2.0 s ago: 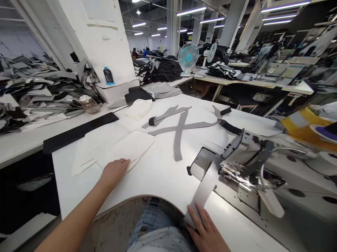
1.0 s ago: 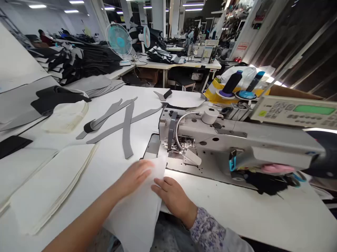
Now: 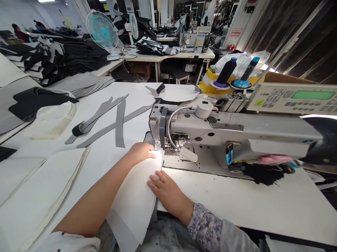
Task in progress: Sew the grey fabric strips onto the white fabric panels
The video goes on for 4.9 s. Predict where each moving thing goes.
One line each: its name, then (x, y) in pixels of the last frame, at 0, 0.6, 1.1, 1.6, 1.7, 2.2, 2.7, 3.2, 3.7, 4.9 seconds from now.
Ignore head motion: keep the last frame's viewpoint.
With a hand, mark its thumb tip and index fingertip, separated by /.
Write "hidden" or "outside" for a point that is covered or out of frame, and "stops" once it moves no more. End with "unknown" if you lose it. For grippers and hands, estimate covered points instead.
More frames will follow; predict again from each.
grey fabric strip: (155, 200) (156, 196) (154, 194) (154, 188) (154, 186) (152, 193) (158, 185) (159, 175) (159, 168) (156, 167)
white fabric panel: (137, 195) (138, 190) (137, 188) (138, 183) (139, 181) (136, 163) (141, 154) (142, 148) (145, 142) (143, 136)
left hand: (154, 156)/(150, 155) (156, 155)/(153, 149) (157, 152)/(153, 147) (158, 146)/(156, 140) (155, 152)/(153, 148) (150, 181)/(151, 185) (150, 175)/(154, 178) (154, 162)/(157, 165) (148, 163)/(152, 166) (153, 160)/(156, 161)
right hand: (154, 188)/(149, 183) (155, 186)/(149, 180) (157, 184)/(150, 176) (158, 175)/(151, 169) (157, 173)/(151, 167) (155, 196)/(155, 194) (160, 200)/(157, 198) (160, 192)/(156, 187) (155, 199)/(154, 194) (155, 183)/(150, 178)

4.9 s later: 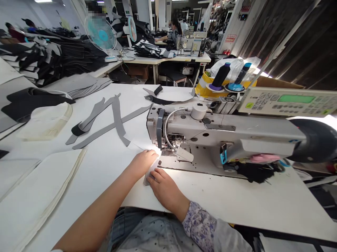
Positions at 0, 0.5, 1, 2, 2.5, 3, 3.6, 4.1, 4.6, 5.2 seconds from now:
grey fabric strip: (153, 167) (153, 166) (153, 166) (158, 156) (158, 151) (156, 101) stops
white fabric panel: (141, 137) (140, 136) (139, 135) (141, 134) (144, 131) (173, 102) stops
grey fabric strip: (117, 120) (117, 120) (117, 120) (117, 120) (117, 120) (112, 113) (126, 194) (141, 198) (148, 189) (148, 179)
left hand: (150, 160)/(154, 161) (147, 161)/(153, 161) (150, 160)/(155, 160) (153, 154)/(157, 155) unknown
right hand: (152, 183)/(148, 179) (153, 183)/(149, 180) (153, 181)/(149, 180) (158, 169)/(153, 165) (163, 168)/(155, 162) (164, 168)/(155, 164) (150, 185)/(140, 179) (155, 209)/(148, 196) (155, 208)/(148, 197) (154, 197)/(147, 186)

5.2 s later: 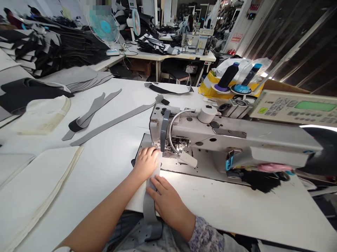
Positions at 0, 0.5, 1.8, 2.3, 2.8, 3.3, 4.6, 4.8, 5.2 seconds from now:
grey fabric strip: (151, 189) (149, 186) (143, 185) (141, 195) (156, 202) (156, 199) (153, 197) (153, 196) (152, 193)
white fabric panel: (36, 192) (36, 192) (35, 190) (83, 178) (131, 203) (133, 200) (134, 192) (134, 192) (131, 188)
left hand: (154, 156)/(159, 151) (124, 162)/(128, 157) (20, 228)/(29, 226) (95, 202)/(113, 184) (139, 168)/(142, 165) (152, 157)/(150, 157) unknown
right hand: (153, 200)/(146, 188) (157, 197)/(148, 185) (150, 230)/(146, 228) (149, 201)/(138, 192) (156, 187)/(153, 185) (154, 188)/(150, 182) (155, 183)/(153, 183) (155, 181)/(152, 182) (154, 175)/(153, 177)

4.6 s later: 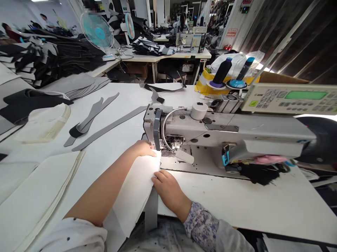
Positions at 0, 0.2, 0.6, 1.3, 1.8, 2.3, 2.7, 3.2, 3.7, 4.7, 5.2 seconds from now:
grey fabric strip: (153, 196) (153, 196) (152, 194) (152, 195) (154, 189) (156, 180) (155, 176) (154, 174) (156, 168) (158, 159) (161, 103)
white fabric panel: (136, 193) (136, 193) (133, 190) (133, 165) (136, 154) (137, 150) (138, 144) (139, 139) (139, 137) (141, 134) (144, 127)
right hand: (156, 183)/(153, 183) (155, 181)/(153, 182) (154, 175)/(153, 177) (151, 214)/(150, 205) (156, 204)/(153, 200) (155, 195)/(151, 189) (154, 201)/(153, 196) (149, 190)/(148, 180) (155, 184)/(152, 180) (158, 172)/(153, 166) (159, 172)/(155, 170)

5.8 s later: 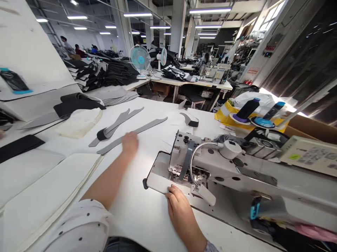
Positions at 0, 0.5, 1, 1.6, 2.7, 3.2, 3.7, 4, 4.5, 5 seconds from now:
grey fabric strip: (132, 133) (155, 184) (166, 232) (166, 229) (151, 234) (153, 226) (155, 219) (155, 217) (148, 242) outside
white fabric panel: (24, 175) (24, 175) (24, 175) (24, 175) outside outside outside (25, 205) outside outside
left hand: (137, 140)/(137, 137) (138, 203)/(153, 186) (168, 192)/(171, 182) (169, 190)/(173, 181) outside outside (11, 229)/(40, 204) (43, 222)/(50, 221) (89, 206)/(101, 195) (153, 204)/(157, 201)
right hand: (173, 200)/(165, 196) (168, 202)/(160, 192) (167, 233)/(159, 220) (165, 227)/(159, 216) (169, 222)/(161, 207) unknown

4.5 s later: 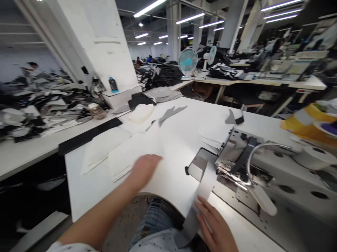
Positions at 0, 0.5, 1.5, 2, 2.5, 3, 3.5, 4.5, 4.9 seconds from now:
grey fabric strip: (202, 196) (198, 231) (198, 215) (198, 213) (197, 210) (197, 209) (200, 205) (202, 197) (201, 193)
white fabric panel: (141, 153) (188, 208) (221, 189) (216, 188) (216, 183) (215, 166) (220, 161) (228, 150) (228, 146)
left hand: (154, 163)/(160, 160) (196, 183)/(199, 182) (207, 169)/(204, 165) unknown
right hand: (200, 218)/(193, 202) (208, 212)/(197, 202) (202, 201)/(198, 190) (203, 201)/(198, 189) (204, 196)/(200, 185) (204, 194)/(201, 185) (202, 213)/(202, 211) (200, 199)/(200, 187) (201, 200)/(201, 186)

